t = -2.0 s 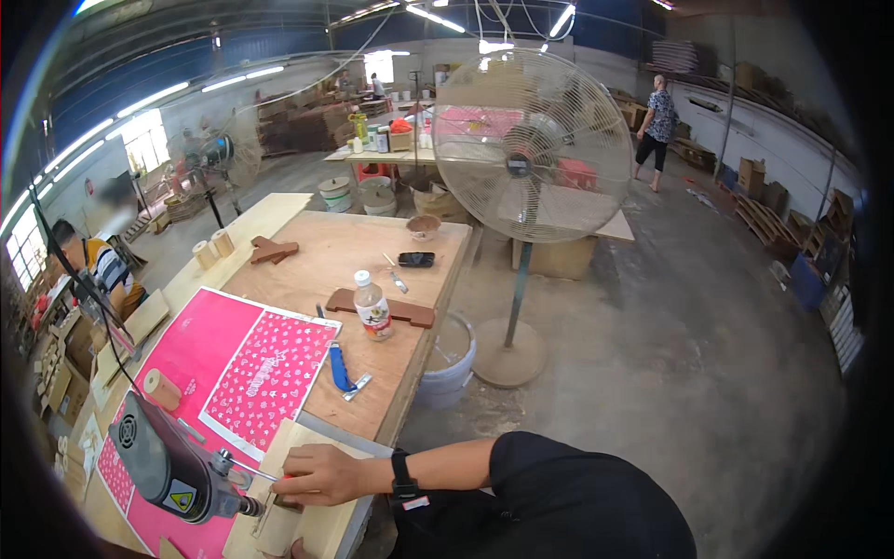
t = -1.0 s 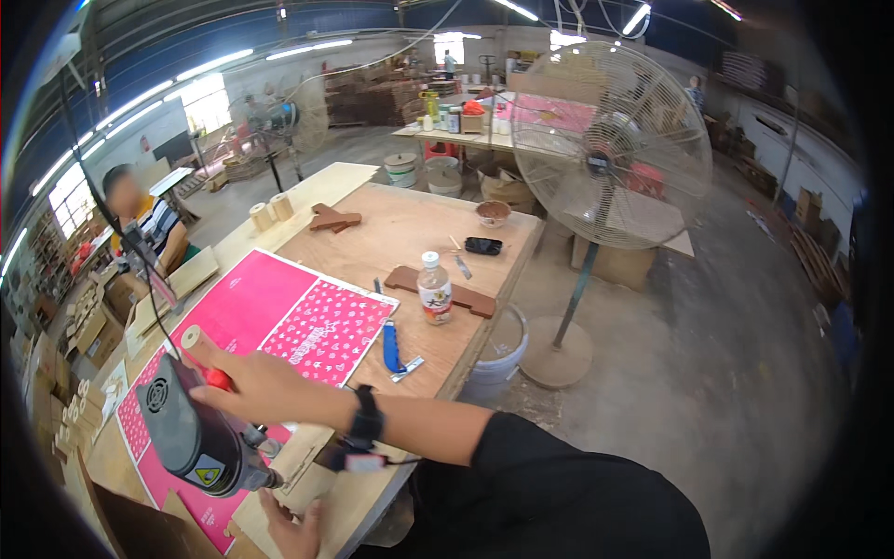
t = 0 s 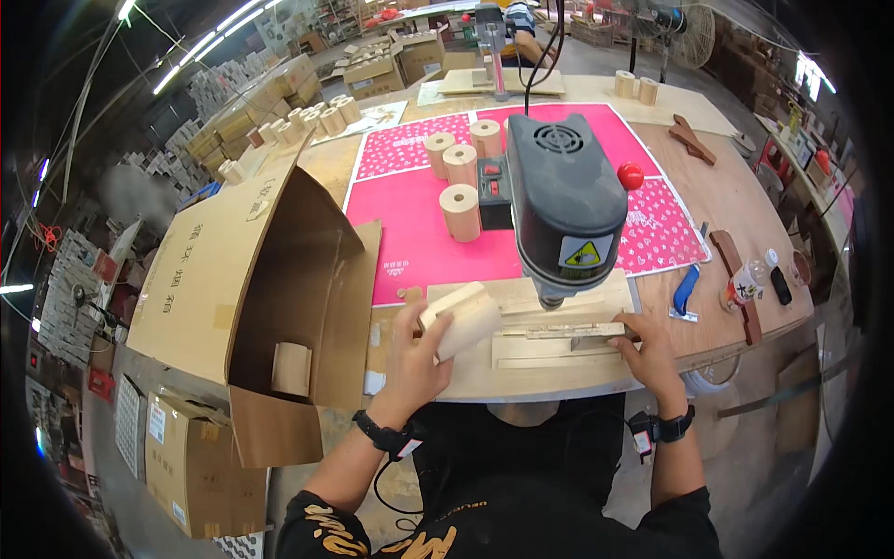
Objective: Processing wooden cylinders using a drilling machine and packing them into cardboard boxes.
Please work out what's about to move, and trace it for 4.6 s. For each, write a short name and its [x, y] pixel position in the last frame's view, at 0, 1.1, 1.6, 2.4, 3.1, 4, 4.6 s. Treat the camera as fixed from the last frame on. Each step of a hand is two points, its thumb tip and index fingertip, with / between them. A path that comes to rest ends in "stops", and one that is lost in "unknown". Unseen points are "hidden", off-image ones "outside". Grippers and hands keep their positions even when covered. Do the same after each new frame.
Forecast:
drill press lever with red knob: [630, 176] [630, 176] [630, 176] [630, 176] [621, 174] [632, 226] [626, 196]
pale wooden cylinder: [460, 319] hidden hidden [478, 174] stops
pale wooden cylinder: [291, 369] hidden [476, 331] [523, 329] [502, 328] [536, 329] [542, 330]
thin wooden jig strip: [559, 331] [560, 317] [567, 326] [559, 317] [618, 318] stops
left hand: [445, 346]/[448, 311] [434, 271]/[425, 236] [457, 364]/[467, 321] [521, 356]/[488, 313] [490, 352]/[466, 314] [523, 354]/[506, 309] [526, 342]/[508, 289]
right hand: [613, 341]/[617, 320] [596, 331]/[599, 309] [606, 338]/[608, 316] [601, 327]/[604, 303] [599, 158]/[602, 170] [611, 216]/[613, 219] [612, 202]/[617, 208]

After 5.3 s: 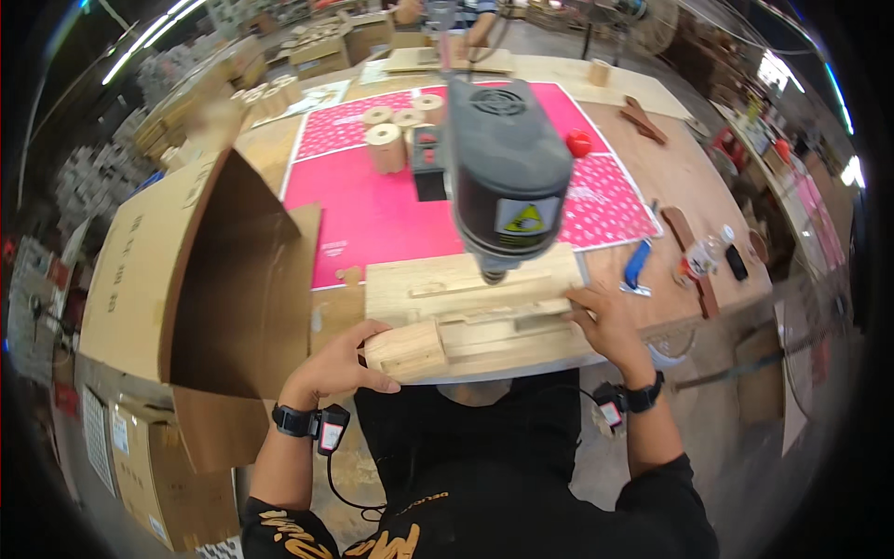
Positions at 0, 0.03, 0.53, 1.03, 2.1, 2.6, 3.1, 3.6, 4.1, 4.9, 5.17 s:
drill press lever with red knob: [578, 144] [578, 144] [578, 144] [578, 144] hidden [556, 304] [576, 143] stops
pale wooden cylinder: [407, 351] [398, 348] [446, 318] [472, 303] [495, 300] [498, 304] [492, 309] [424, 315] [434, 316] [470, 308] [453, 312]
thin wooden jig strip: [506, 313] [506, 313] [499, 297] [498, 288] hidden [515, 289] [515, 289] [504, 308] [512, 294] [504, 285] [495, 288]
left hand: [396, 384]/[391, 331] [396, 384]/[390, 330] [431, 350]/[422, 300] [467, 336]/[427, 285] [481, 323]/[441, 279] [492, 327]/[454, 283] [491, 335]/[479, 295] [412, 353]/[414, 297] [422, 347]/[420, 307] [467, 339]/[448, 293] [439, 333]/[432, 301]
right hand: [568, 317]/[564, 297] [568, 316]/[564, 297] [555, 302]/[553, 284] [556, 279]/[554, 262] [636, 184]/[630, 161] [543, 300]/[546, 294] [554, 226]/[553, 204] [549, 303]/[552, 284] [553, 294]/[559, 279] [540, 284]/[541, 275] [534, 284]/[537, 270]

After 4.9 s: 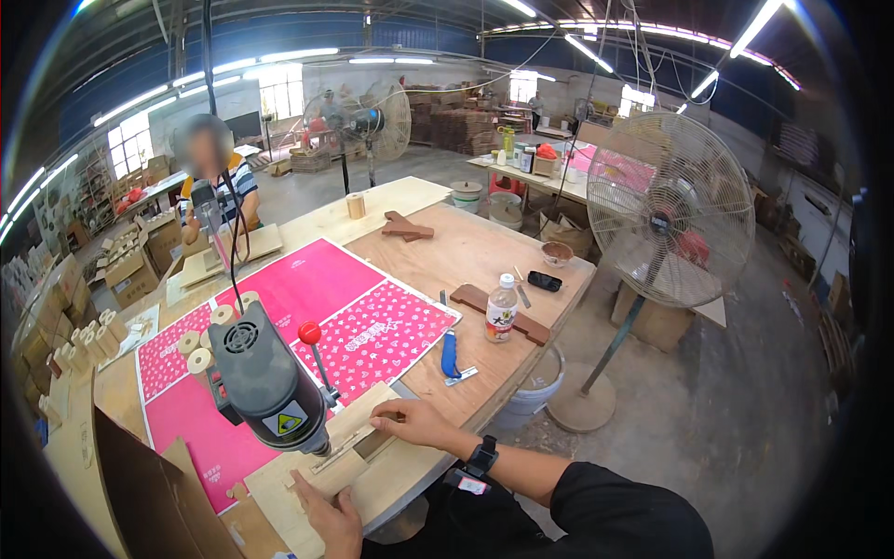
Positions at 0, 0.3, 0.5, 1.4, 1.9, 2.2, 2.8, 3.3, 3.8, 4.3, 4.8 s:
drill press lever with red knob: [309, 333] [309, 333] [309, 333] [310, 334] [390, 438] [315, 340] [312, 332] stops
pale wooden cylinder: [337, 474] [328, 483] [323, 482] [333, 472] [333, 476] [338, 471] [325, 519] [328, 494] [338, 480] [278, 509] [247, 443]
thin wooden jig strip: [345, 446] [338, 453] [346, 445] [346, 445] [346, 445] [346, 445] [371, 469] [365, 454] [353, 448] [360, 443] [361, 449]
left hand: [351, 497]/[313, 472] [332, 503]/[308, 483] [328, 504]/[309, 488] [339, 497]/[315, 478] [349, 494]/[325, 473] [350, 496]/[325, 475] [336, 545]/[314, 518] [323, 531]/[297, 503] [355, 501]/[290, 478] [288, 533]/[238, 507] [248, 459]/[216, 429]
right hand: [373, 428]/[373, 419] [367, 432]/[366, 419] [341, 374]/[338, 367] [294, 337]/[304, 335] [375, 446]/[373, 440] [306, 343]/[308, 344] [406, 451]/[397, 440] [405, 433]/[398, 419] [384, 437]/[378, 418] [409, 423]/[402, 405] [456, 417]/[446, 390]

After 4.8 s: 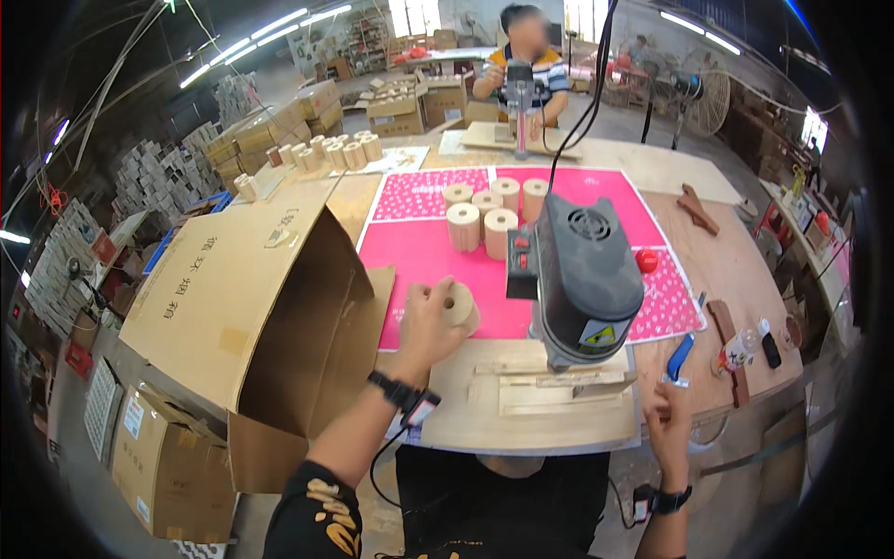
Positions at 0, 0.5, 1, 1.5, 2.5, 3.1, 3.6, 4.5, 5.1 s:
pale wooden cylinder: [454, 306] [501, 230] [488, 255] stops
open cardboard box: [258, 321] [258, 321] [258, 321] [258, 321] [258, 321] [217, 285] [207, 278] [314, 107] [322, 126]
left hand: [456, 324]/[448, 281] [498, 239]/[505, 231] [472, 410]/[468, 393] [365, 495]/[349, 468] [246, 543]/[246, 534] [141, 414]/[167, 424] [163, 398]/[182, 411] [183, 515]/[182, 512] [177, 507]/[187, 524]
right hand: [648, 413]/[662, 384] [672, 432]/[678, 416] [548, 487]/[549, 470] [463, 517]/[463, 502] [257, 374]/[249, 380] [179, 286]/[189, 293] [159, 290]/[168, 289] [320, 134]/[319, 117] [340, 154]/[348, 160]

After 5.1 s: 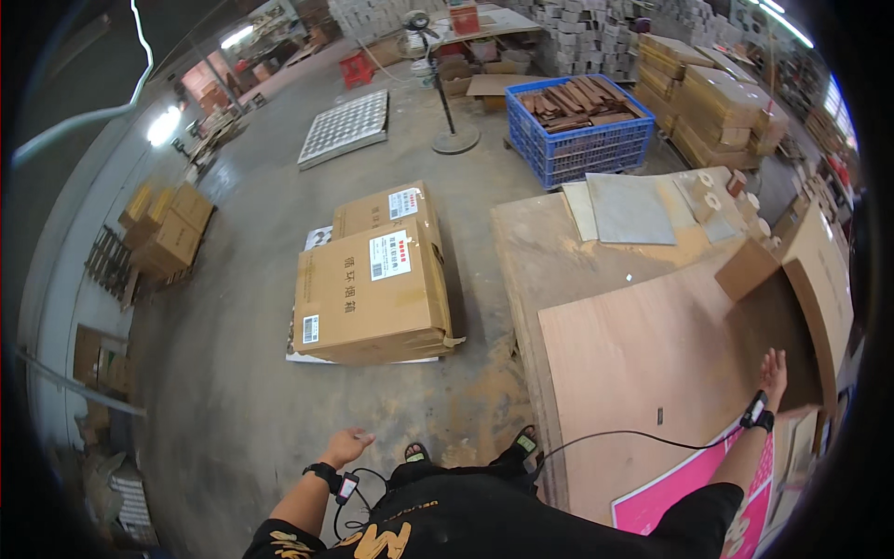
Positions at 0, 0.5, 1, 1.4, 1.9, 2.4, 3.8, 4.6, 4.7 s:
taped cardboard box with labels: [384, 214] [384, 214] [384, 214] [384, 214] [384, 214] [384, 214] [384, 214] [382, 238] [381, 238]
left hand: [373, 439]/[362, 435] [297, 439]/[296, 443] [270, 446]/[272, 450] [231, 435]/[234, 442] [208, 383]/[212, 384] [222, 235]/[222, 241] [416, 178]/[420, 185] [442, 222]/[455, 220] [444, 222]/[456, 219]
right hand: [781, 353]/[776, 351] [492, 488]/[493, 485] [405, 409]/[414, 406] [335, 409]/[341, 413] [312, 326]/[320, 330] [297, 230]/[298, 235] [326, 225]/[328, 225] [346, 236]/[353, 238] [344, 235]/[354, 237]

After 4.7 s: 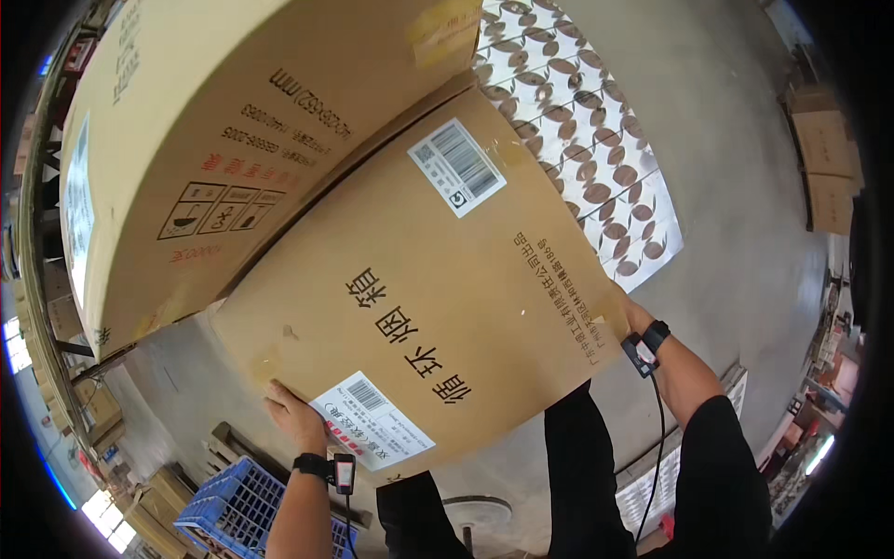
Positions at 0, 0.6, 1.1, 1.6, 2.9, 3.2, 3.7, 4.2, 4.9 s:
taped cardboard box with labels: [422, 296] [459, 314] [451, 315] [455, 340] hidden hidden hidden hidden hidden
left hand: [271, 382]/[280, 392] [255, 354]/[255, 352] [229, 297]/[231, 300] [226, 274]/[250, 280] [118, 513]/[141, 505] unknown
right hand: [586, 272]/[564, 279] [572, 351]/[551, 358] [553, 354]/[540, 350] [561, 368]/[537, 373] [822, 337]/[787, 324] unknown

